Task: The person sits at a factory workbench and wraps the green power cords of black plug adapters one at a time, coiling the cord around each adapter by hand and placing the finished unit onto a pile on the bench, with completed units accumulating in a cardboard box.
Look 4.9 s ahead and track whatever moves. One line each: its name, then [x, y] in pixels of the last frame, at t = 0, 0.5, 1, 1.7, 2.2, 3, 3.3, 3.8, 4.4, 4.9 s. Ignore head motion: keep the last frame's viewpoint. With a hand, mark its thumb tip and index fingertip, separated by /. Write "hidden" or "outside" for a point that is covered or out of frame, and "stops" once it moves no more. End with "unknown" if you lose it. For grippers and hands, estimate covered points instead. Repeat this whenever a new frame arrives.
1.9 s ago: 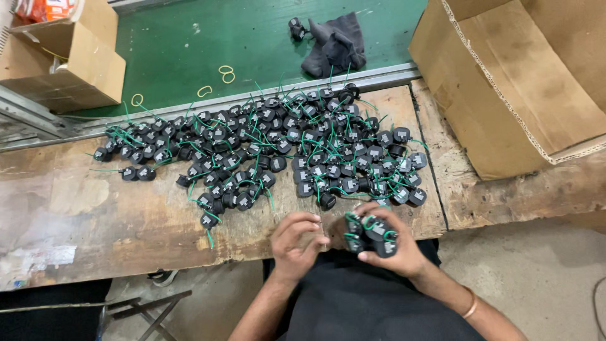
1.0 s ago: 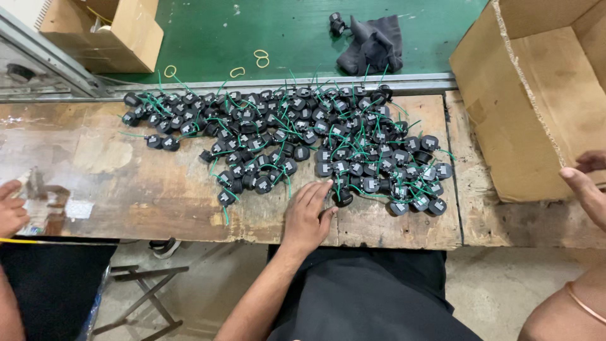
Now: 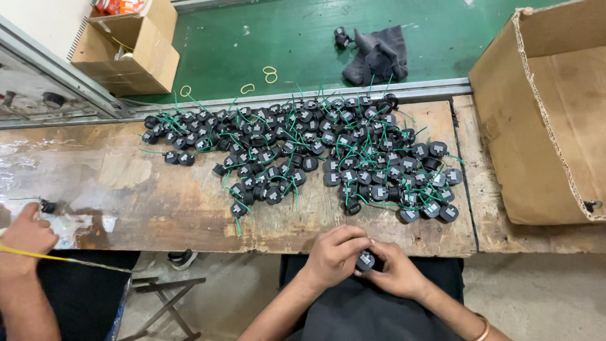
black plug adapter with green cord: [365, 260] [371, 257] [373, 249] [379, 240] hidden hidden hidden hidden hidden hidden
black plug adapter with green cord: [331, 178] [331, 178] [331, 178] [334, 215] [373, 249] [379, 234] [355, 246] hidden hidden hidden
black plug adapter with green cord: [350, 189] [350, 189] [350, 189] [350, 189] [350, 189] [350, 189] [347, 190] [364, 238] [363, 247] [378, 256]
left hand: [361, 246]/[367, 242] [371, 251]/[360, 249] [342, 199]/[336, 187] [332, 215]/[329, 205] [369, 248]/[362, 239] [335, 210]/[333, 204] [336, 189]/[345, 179] [354, 220]/[355, 216] [356, 236]/[346, 230] [344, 206]/[334, 175]
right hand: [358, 274]/[355, 250] [369, 262]/[368, 242] [362, 255]/[366, 239] [366, 246]/[369, 221] [358, 258]/[360, 241] [360, 240]/[366, 225] [348, 255]/[339, 238] [354, 250]/[356, 219] [351, 259]/[358, 236] [353, 264]/[367, 254]

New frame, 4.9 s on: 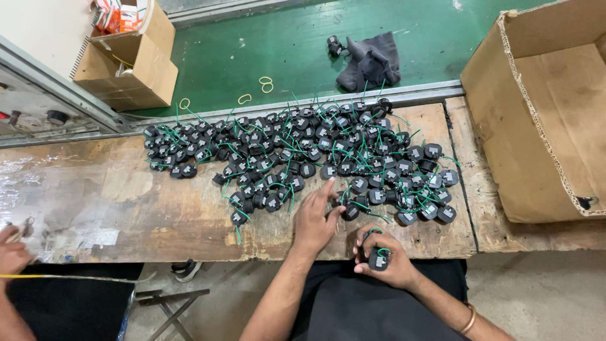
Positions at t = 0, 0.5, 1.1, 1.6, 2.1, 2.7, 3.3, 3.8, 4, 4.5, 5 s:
black plug adapter with green cord: [379, 260] [381, 257] [379, 254] [377, 258] [374, 260] [376, 257] [375, 258] [373, 259] [374, 259] [391, 248] [398, 236]
black plug adapter with green cord: [342, 199] [341, 190] [348, 246] [358, 254] [354, 257] [354, 251] [354, 252] [351, 254] [352, 254] [372, 242] [383, 227]
left hand: [344, 211]/[333, 180] [341, 209]/[343, 192] [347, 241]/[347, 235] [354, 245]/[357, 243] [358, 249]/[347, 245] [345, 246]/[339, 235] [343, 238]/[340, 233] [343, 238]/[340, 235] [343, 238]/[340, 235] [283, 203]/[269, 189] [287, 202]/[283, 193]
right hand: [355, 268]/[369, 258] [355, 265]/[371, 255] [356, 261]/[356, 237] [356, 268]/[355, 246] [351, 265]/[354, 246] [352, 264]/[352, 242] [351, 266]/[350, 243] [349, 269]/[348, 245] [350, 269]/[348, 244] [372, 258]/[362, 239] [382, 239]/[377, 218]

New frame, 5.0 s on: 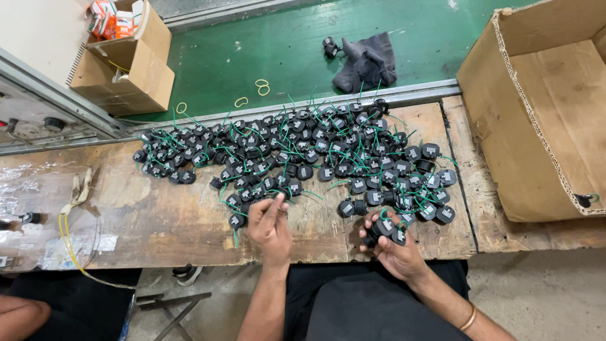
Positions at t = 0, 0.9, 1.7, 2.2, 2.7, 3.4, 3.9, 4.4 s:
black plug adapter with green cord: [398, 237] [392, 247] [590, 178] hidden hidden hidden hidden hidden
black plug adapter with green cord: [383, 228] [376, 240] [578, 183] hidden hidden hidden hidden hidden
black plug adapter with green cord: [272, 204] [359, 253] hidden hidden hidden hidden hidden hidden
black plug adapter with green cord: [294, 188] [294, 188] [294, 188] [298, 186] [315, 227] [352, 249] [359, 250] [363, 242]
black plug adapter with green cord: hidden [281, 195] [281, 195] [281, 195] [281, 195] [281, 195] [291, 210] [300, 225]
left hand: [286, 205]/[281, 195] [364, 243]/[351, 238] [313, 210]/[312, 196] [312, 204]/[315, 194] [306, 217]/[309, 212] [354, 246]/[347, 241] [303, 207]/[290, 189] [301, 218]/[293, 208]
right hand: [382, 240]/[377, 219] [366, 253]/[363, 236] [557, 205]/[566, 192] [597, 160]/[598, 154] [342, 252]/[337, 217] [345, 266]/[346, 243] [346, 259]/[347, 249] [350, 251]/[348, 229]

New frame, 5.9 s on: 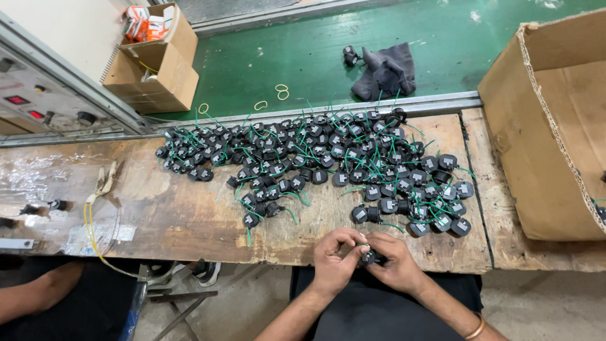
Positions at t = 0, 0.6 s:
left hand: [369, 248]/[357, 246] [239, 198]/[220, 189]

